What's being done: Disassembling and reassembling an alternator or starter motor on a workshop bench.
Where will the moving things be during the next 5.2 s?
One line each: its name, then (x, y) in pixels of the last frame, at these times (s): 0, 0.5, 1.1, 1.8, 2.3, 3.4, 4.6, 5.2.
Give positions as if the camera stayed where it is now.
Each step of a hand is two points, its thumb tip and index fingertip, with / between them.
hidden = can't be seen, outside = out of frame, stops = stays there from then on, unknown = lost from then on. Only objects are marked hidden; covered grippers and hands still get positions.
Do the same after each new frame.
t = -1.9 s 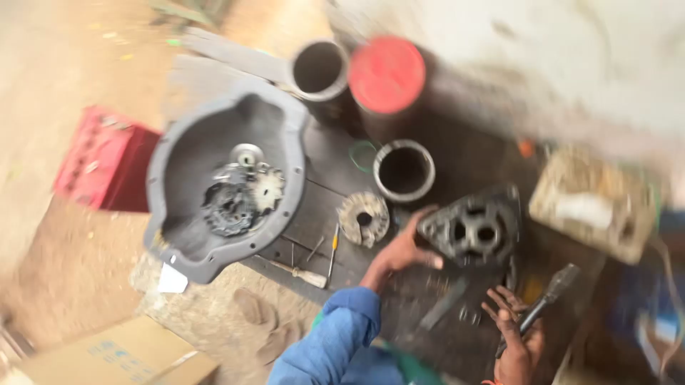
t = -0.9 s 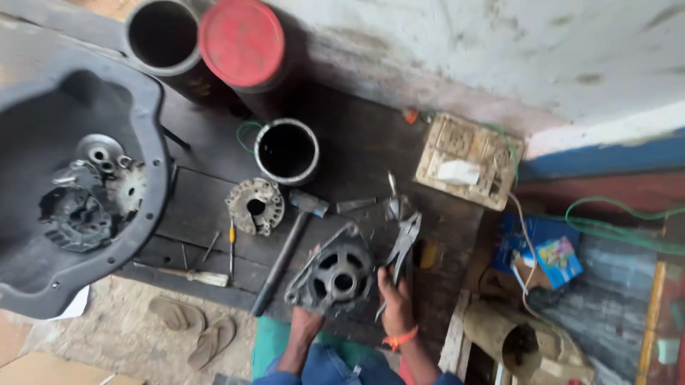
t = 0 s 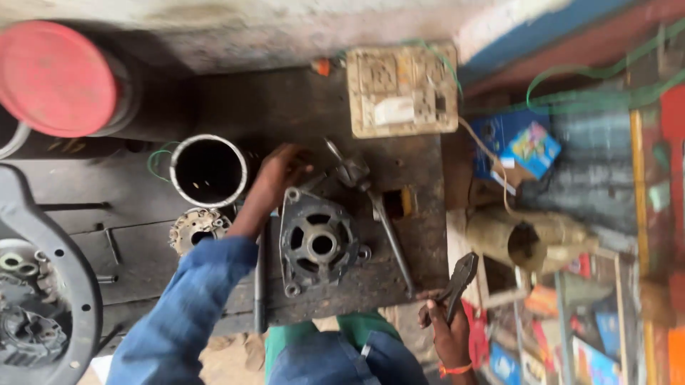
dark steel pliers: (457, 287) (446, 304) (450, 319) (461, 328) (448, 318) (464, 277) (411, 296) (470, 300)
short steel punch: (312, 179) (354, 140) outside outside outside outside outside outside
left hand: (308, 162)/(307, 147) (321, 131)/(316, 118) (378, 227)/(372, 203) (354, 246)/(364, 222) (369, 234)/(387, 223) (357, 241)/(383, 234) (380, 233)/(402, 239) (382, 250)/(409, 246)
right hand: (430, 300)/(424, 295) (421, 316)/(417, 312) (424, 330)/(419, 327) (431, 336)/(429, 334) (424, 336)/(424, 333) (430, 306)/(452, 292) (391, 328)/(412, 305) (430, 308)/(449, 310)

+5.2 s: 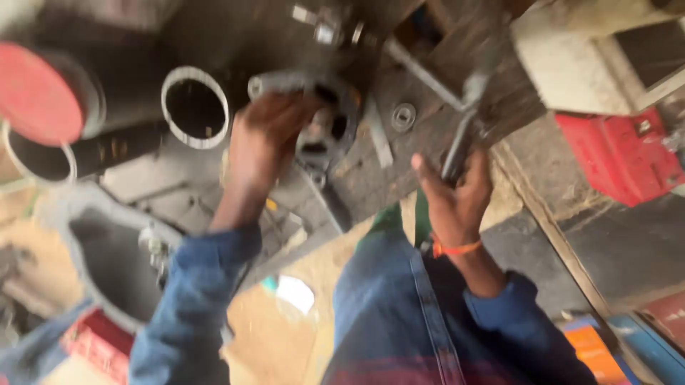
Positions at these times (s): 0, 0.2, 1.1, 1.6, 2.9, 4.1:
dark steel pliers: (467, 126) (456, 123) (419, 223) (437, 155) (394, 108) (309, 94)
short steel punch: (319, 120) (294, 106) (336, 106) (307, 91) (269, 161) (273, 164)
left hand: (309, 125)/(323, 104) (287, 116)/(301, 92) (322, 95)/(339, 85) (289, 101)/(310, 70) (278, 164)/(264, 160) (282, 164)/(271, 170)
right hand: (418, 159)/(447, 150) (415, 165)/(442, 147) (372, 224)/(408, 222) (401, 186)/(434, 165) (398, 160)/(406, 120) (348, 139)/(310, 84)

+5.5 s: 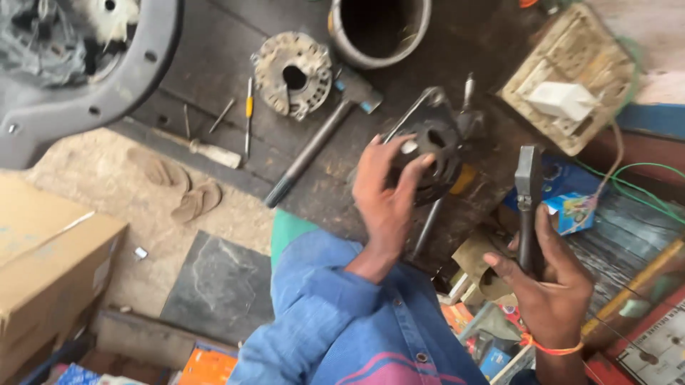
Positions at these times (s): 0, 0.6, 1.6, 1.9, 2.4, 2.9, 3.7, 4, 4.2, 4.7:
dark steel pliers: (528, 205) (515, 214) (499, 201) (502, 198) (507, 190) (502, 193) (572, 156) (554, 158) (542, 159) (518, 211)
short steel punch: (410, 150) (415, 164) (413, 166) (403, 156) (412, 157) (417, 159) (419, 151) (431, 164) (413, 155) (423, 171)
left hand: (424, 159)/(410, 143) (430, 166)/(409, 158) (422, 171)/(409, 160) (419, 162)/(399, 152) (425, 166)/(403, 154) (425, 164)/(409, 153) (425, 161)/(397, 132) (438, 179)/(393, 125) (420, 165)/(405, 145) (431, 176)/(413, 169)
right hand: (490, 258)/(539, 206) (482, 265)/(529, 213) (480, 256)/(513, 198) (487, 252)/(516, 196) (486, 240)/(512, 185) (483, 244)/(512, 187) (513, 258)/(508, 210) (463, 217)/(450, 174) (504, 238)/(528, 168) (500, 273)/(526, 210)

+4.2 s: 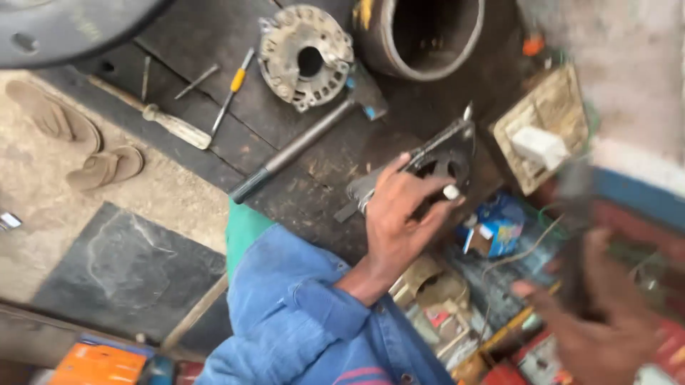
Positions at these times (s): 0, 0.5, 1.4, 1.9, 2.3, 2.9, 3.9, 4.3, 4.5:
dark steel pliers: (576, 230) (517, 259) (616, 267) (517, 262) (505, 266) (490, 275) (482, 279) (476, 230) (479, 236)
short steel punch: (451, 192) (456, 210) (429, 194) (439, 212) (442, 218) (442, 211) (439, 215) (449, 226) (465, 231)
left hand: (452, 202)/(448, 181) (461, 217)/(450, 207) (423, 200)/(401, 174) (448, 216)/(433, 204) (448, 222)/(438, 212) (447, 213)/(435, 207) (445, 213)/(426, 193) (451, 230)/(418, 186) (460, 235)/(437, 206)
right hand: (514, 288)/(569, 239) (486, 311)/(530, 263) (588, 298)/(606, 263) (477, 306)/(527, 268) (470, 307)/(517, 269) (458, 317)/(502, 281) (458, 318)/(499, 285) (486, 305)/(519, 273) (520, 344)/(559, 321)

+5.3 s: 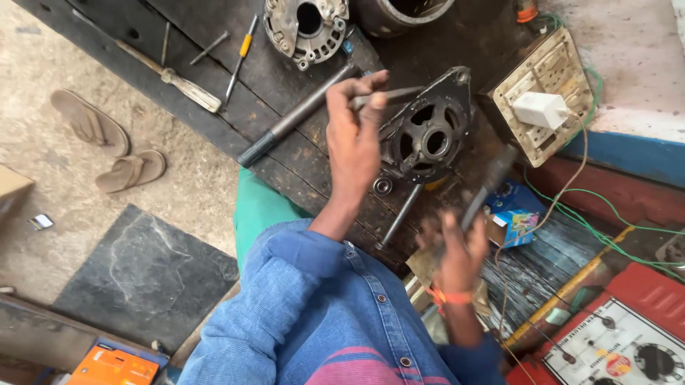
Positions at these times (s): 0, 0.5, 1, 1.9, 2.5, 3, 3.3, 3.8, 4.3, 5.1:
grey triangular alternator housing: (430, 134) (432, 110) (452, 95) stops
dark steel pliers: (482, 198) (500, 76) (526, 131) (550, 114) (555, 98) (535, 86) (550, 81) (574, 72) (605, 88) (496, 176)
short steel punch: (387, 96) (363, 166) (499, 74) (483, 58) (476, 67) (469, 68) (471, 67) (468, 77) (458, 78) (487, 99)
left hand: (378, 93)/(367, 90) (382, 160)/(366, 150) (497, 86)/(506, 61) (487, 73)/(473, 57) (471, 84)/(468, 67) (472, 83)/(460, 69) (471, 87)/(462, 65) (470, 94)/(465, 73) (458, 90)/(460, 65) (475, 148)/(492, 133)
right hand: (447, 218)/(463, 197) (470, 118)/(499, 76) (482, 165)/(517, 141) (514, 160)/(586, 121) (554, 123)/(558, 75) (538, 146)/(571, 80) (567, 116)/(570, 90) (553, 125)/(565, 64) (547, 146)/(578, 92) (480, 218)/(508, 180)

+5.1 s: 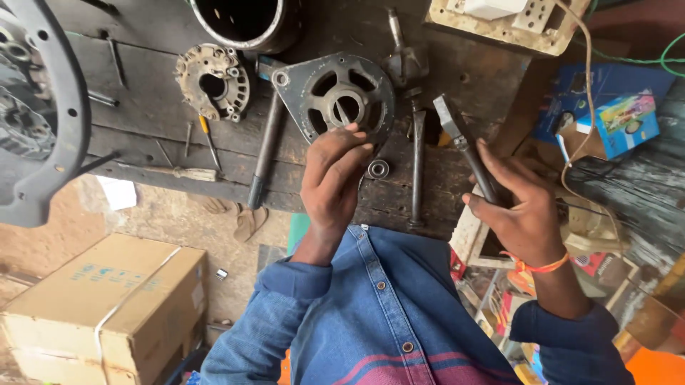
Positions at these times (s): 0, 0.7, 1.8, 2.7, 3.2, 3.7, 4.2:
dark steel pliers: (462, 144) (452, 156) (431, 183) (428, 241) (510, 200) (507, 215) (473, 199)
short steel punch: (345, 115) (349, 94) (374, 123) (476, 129) (463, 115) (471, 118) (469, 122)
left hand: (374, 159)/(366, 146) (355, 122)/(359, 109) (373, 108)/(395, 90) (463, 138)/(481, 122) (446, 122)/(469, 108) (458, 122)/(478, 107) (472, 111)/(489, 118)
right hand: (468, 200)/(479, 142) (458, 211)/(474, 154) (420, 227)/(450, 178) (405, 274)/(447, 245) (453, 239)/(536, 218) (467, 226)/(532, 228) (427, 227)/(501, 226)

